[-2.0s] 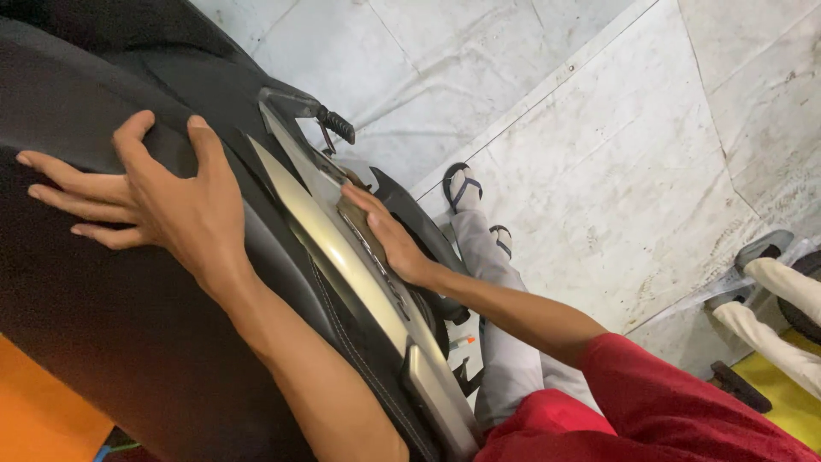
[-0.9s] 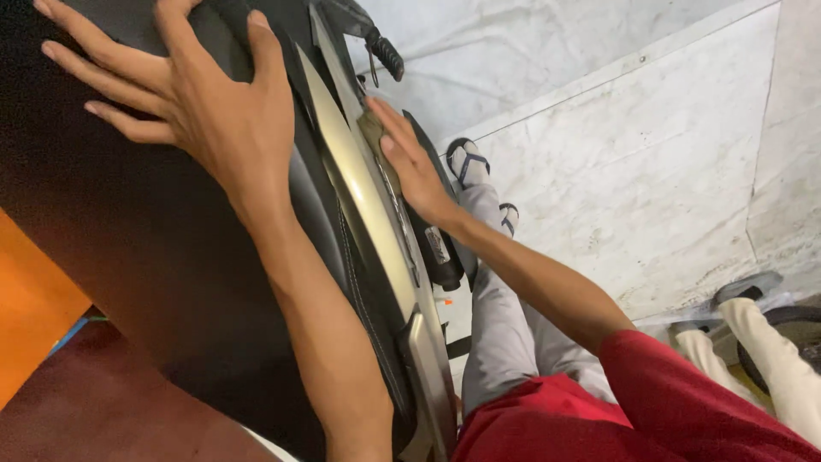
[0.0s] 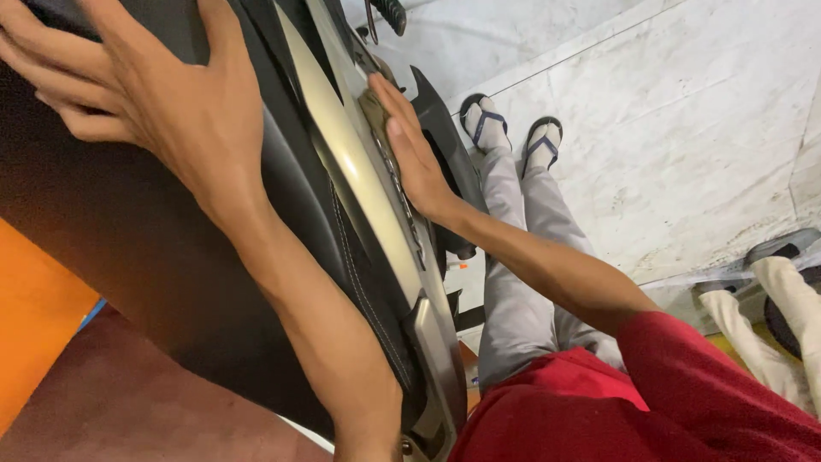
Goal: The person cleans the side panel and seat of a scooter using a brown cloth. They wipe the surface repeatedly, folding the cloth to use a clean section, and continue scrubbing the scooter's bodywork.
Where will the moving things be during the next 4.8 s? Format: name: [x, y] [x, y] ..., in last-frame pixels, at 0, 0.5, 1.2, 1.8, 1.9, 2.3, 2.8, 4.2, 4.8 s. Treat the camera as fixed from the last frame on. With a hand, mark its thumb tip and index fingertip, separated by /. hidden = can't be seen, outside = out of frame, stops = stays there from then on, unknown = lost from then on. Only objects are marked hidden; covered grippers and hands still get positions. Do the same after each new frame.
brown cloth: [375, 114] [380, 119] [375, 129] outside [283, 12] [325, 66] [312, 41] hidden hidden
left hand: [216, 18]/outside [219, 30]/outside [224, 53]/outside [214, 52]/outside [214, 52]/outside [230, 57]/outside [220, 35]/outside [219, 21]/outside [222, 23]/outside
right hand: [396, 127]/[378, 88] [407, 134]/[381, 95] [395, 141]/[371, 98] outside [300, 8]/outside [329, 49]/[306, 32] [312, 3]/[311, 37] outside/[330, 61] outside/[305, 21]

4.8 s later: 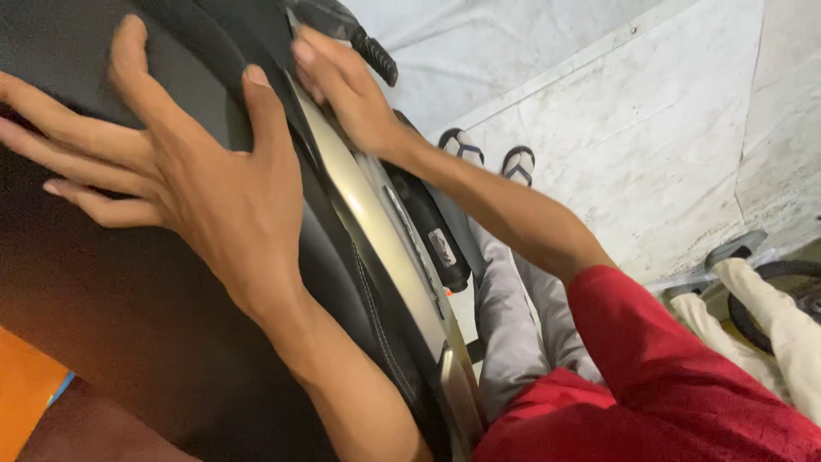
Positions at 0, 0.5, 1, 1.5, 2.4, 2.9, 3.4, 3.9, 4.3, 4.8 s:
brown cloth: hidden [317, 80] [344, 117] [361, 122] [304, 52] [375, 137] [376, 162] [344, 103] [402, 240] [385, 207]
left hand: [255, 95]/[143, 41] [258, 95]/[152, 44] [263, 106]/[150, 45] [261, 95]/[147, 44] [263, 103]/[154, 38] [262, 97]/[155, 45] [253, 113]/[148, 52] [255, 111]/[146, 42] [241, 110]/[133, 64] [211, 117]/[113, 64]
right hand: [306, 47]/[313, 77] [320, 14]/[324, 53] [348, 102]/[337, 110] [354, 137]/[351, 114] [321, 65]/[297, 27] [383, 147]/[363, 108] [383, 166]/[352, 138] [358, 125]/[333, 86] [407, 241]/[389, 210] [392, 225]/[372, 192]

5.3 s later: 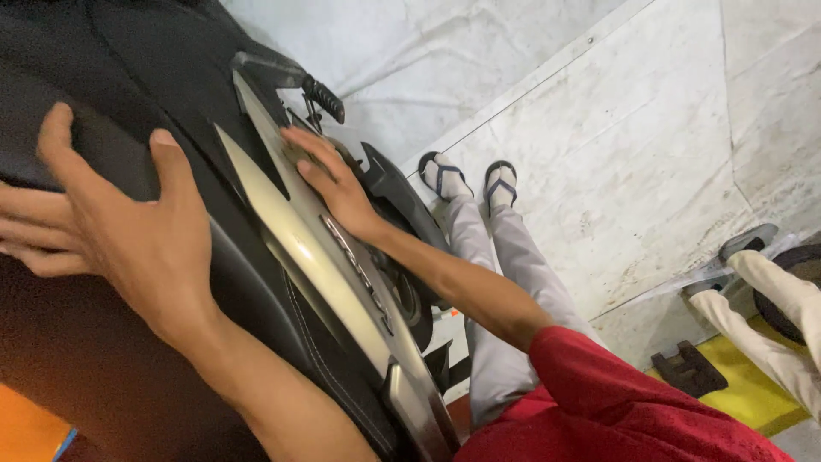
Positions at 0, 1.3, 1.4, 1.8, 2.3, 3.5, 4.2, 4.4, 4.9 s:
brown cloth: [295, 155] [388, 304] [398, 329] [412, 343] [414, 324] [650, 286] [616, 248] [636, 232] [482, 210]
left hand: [163, 152]/[64, 117] [169, 157]/[68, 127] [168, 157]/[66, 126] [174, 158]/[77, 133] [183, 153]/[86, 135] [299, 253]/[206, 234] [348, 328]/[290, 330] [356, 327]/[321, 336] [377, 338]/[341, 337]
right hand: [302, 169]/[285, 139] [408, 319]/[382, 282] [416, 335]/[389, 301] [421, 347]/[398, 310] [424, 329]/[401, 297] [663, 291]/[630, 242] [614, 245]/[606, 240] [630, 228]/[620, 223] [477, 230]/[476, 196]

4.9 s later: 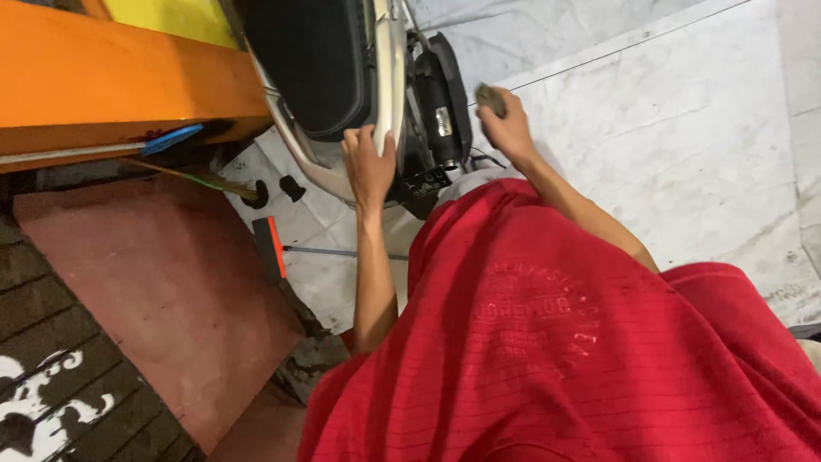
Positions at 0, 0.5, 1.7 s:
brown cloth: [490, 99] [369, 149] hidden
left hand: [390, 137]/[371, 130] [357, 150]/[327, 138] [338, 175]/[316, 167]
right hand: [482, 110]/[489, 90] [380, 167]/[361, 138] [366, 201]/[349, 179]

